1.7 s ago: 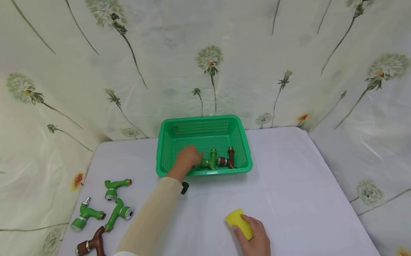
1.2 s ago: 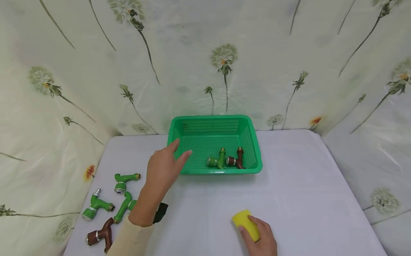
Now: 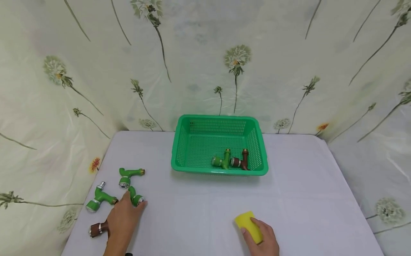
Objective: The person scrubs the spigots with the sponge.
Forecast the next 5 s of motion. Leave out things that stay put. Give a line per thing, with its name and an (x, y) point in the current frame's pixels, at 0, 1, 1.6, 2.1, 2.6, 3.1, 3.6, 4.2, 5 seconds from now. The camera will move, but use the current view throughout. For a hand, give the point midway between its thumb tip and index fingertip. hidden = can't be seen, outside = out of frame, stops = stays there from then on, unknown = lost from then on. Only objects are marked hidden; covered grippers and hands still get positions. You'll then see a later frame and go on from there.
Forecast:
yellow sponge: (249, 226) (245, 225) (217, 221) (208, 224) (215, 222) (218, 221) (218, 223) (218, 222) (210, 230)
green spigot with chrome cap: (134, 198) (146, 190) (183, 207) (196, 216) (199, 224) (200, 227) (200, 227) (203, 219) (200, 206)
left hand: (147, 196) (159, 185) (189, 197) (202, 207) (204, 212) (207, 213) (206, 214) (207, 207) (205, 201)
right hand: (253, 219) (249, 217) (223, 216) (214, 222) (221, 217) (223, 216) (222, 219) (222, 217) (215, 223)

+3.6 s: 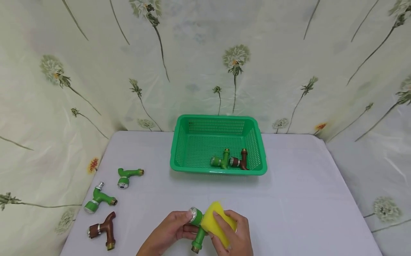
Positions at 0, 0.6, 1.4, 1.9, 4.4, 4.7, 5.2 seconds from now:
yellow sponge: (217, 223) (217, 222) (210, 230) (208, 226) (216, 221) (207, 221) (216, 222)
green spigot with chrome cap: (200, 227) (202, 219) (199, 206) (200, 202) (193, 196) (194, 197) (195, 203)
left hand: (206, 214) (206, 207) (205, 201) (208, 198) (198, 191) (202, 193) (204, 196)
right hand: (221, 219) (222, 216) (214, 223) (212, 223) (225, 210) (211, 216) (221, 217)

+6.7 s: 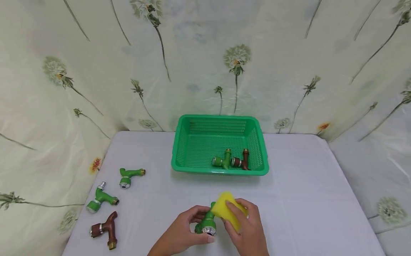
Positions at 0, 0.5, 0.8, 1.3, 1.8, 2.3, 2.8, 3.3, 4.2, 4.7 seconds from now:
yellow sponge: (228, 210) (230, 210) (230, 213) (227, 215) (225, 218) (222, 220) (219, 221) (210, 223) (224, 220) (206, 229)
green spigot with chrome cap: (207, 223) (208, 224) (211, 223) (206, 224) (207, 225) (207, 226) (205, 229) (214, 210) (200, 205) (197, 204)
left hand: (220, 217) (220, 220) (220, 219) (222, 223) (221, 226) (220, 223) (219, 222) (220, 216) (209, 198) (210, 197)
right hand: (232, 208) (234, 207) (236, 209) (231, 213) (228, 216) (225, 219) (223, 220) (210, 223) (230, 211) (210, 228)

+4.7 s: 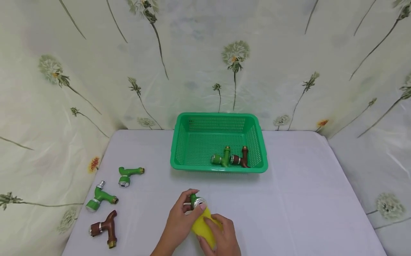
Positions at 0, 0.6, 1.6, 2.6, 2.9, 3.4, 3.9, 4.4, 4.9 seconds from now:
yellow sponge: (205, 227) (211, 222) (211, 225) (218, 217) (219, 215) (215, 217) (221, 213) (232, 210) (221, 213)
green spigot with chrome cap: (196, 202) (200, 207) (195, 217) (195, 215) (194, 216) (194, 215) (200, 215) (202, 210) (201, 210)
left hand: (209, 195) (211, 202) (205, 211) (204, 200) (203, 200) (204, 199) (209, 203) (204, 198) (203, 200)
right hand: (209, 227) (215, 219) (216, 222) (220, 216) (222, 213) (220, 215) (226, 211) (234, 208) (228, 212)

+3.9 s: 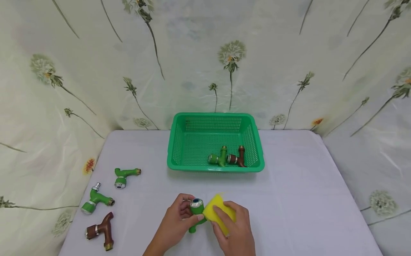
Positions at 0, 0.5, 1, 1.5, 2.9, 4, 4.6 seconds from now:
yellow sponge: (219, 213) (230, 209) (219, 213) hidden (222, 214) (218, 221) (225, 229)
green spigot with chrome cap: (197, 215) (199, 211) (199, 210) (198, 210) (205, 209) (197, 202) (190, 184)
left hand: (207, 203) (202, 198) (201, 200) (202, 200) (205, 203) (200, 195) (193, 176)
right hand: (223, 211) (231, 208) (226, 211) unknown

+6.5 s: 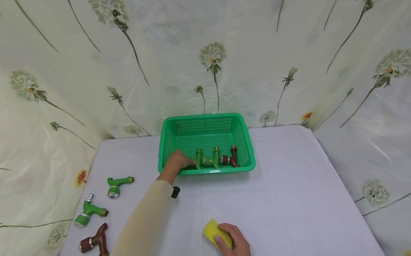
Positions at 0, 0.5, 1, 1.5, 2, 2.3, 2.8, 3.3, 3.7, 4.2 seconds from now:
yellow sponge: (216, 233) (216, 234) (214, 233) (214, 232) (214, 233) (213, 233) (213, 233) (210, 229) (192, 221) (195, 219)
brown spigot: (98, 240) (98, 240) (98, 240) (98, 240) (98, 235) (99, 235) (98, 232) (145, 221) (172, 219) (177, 222)
left hand: (197, 160) (198, 162) (180, 154) (128, 185) (103, 227) (109, 233) (111, 225) (158, 206) (184, 203) (188, 201)
right hand: (222, 226) (222, 226) (220, 225) (220, 225) (219, 225) (219, 225) (219, 225) (216, 219) (200, 215) (202, 215)

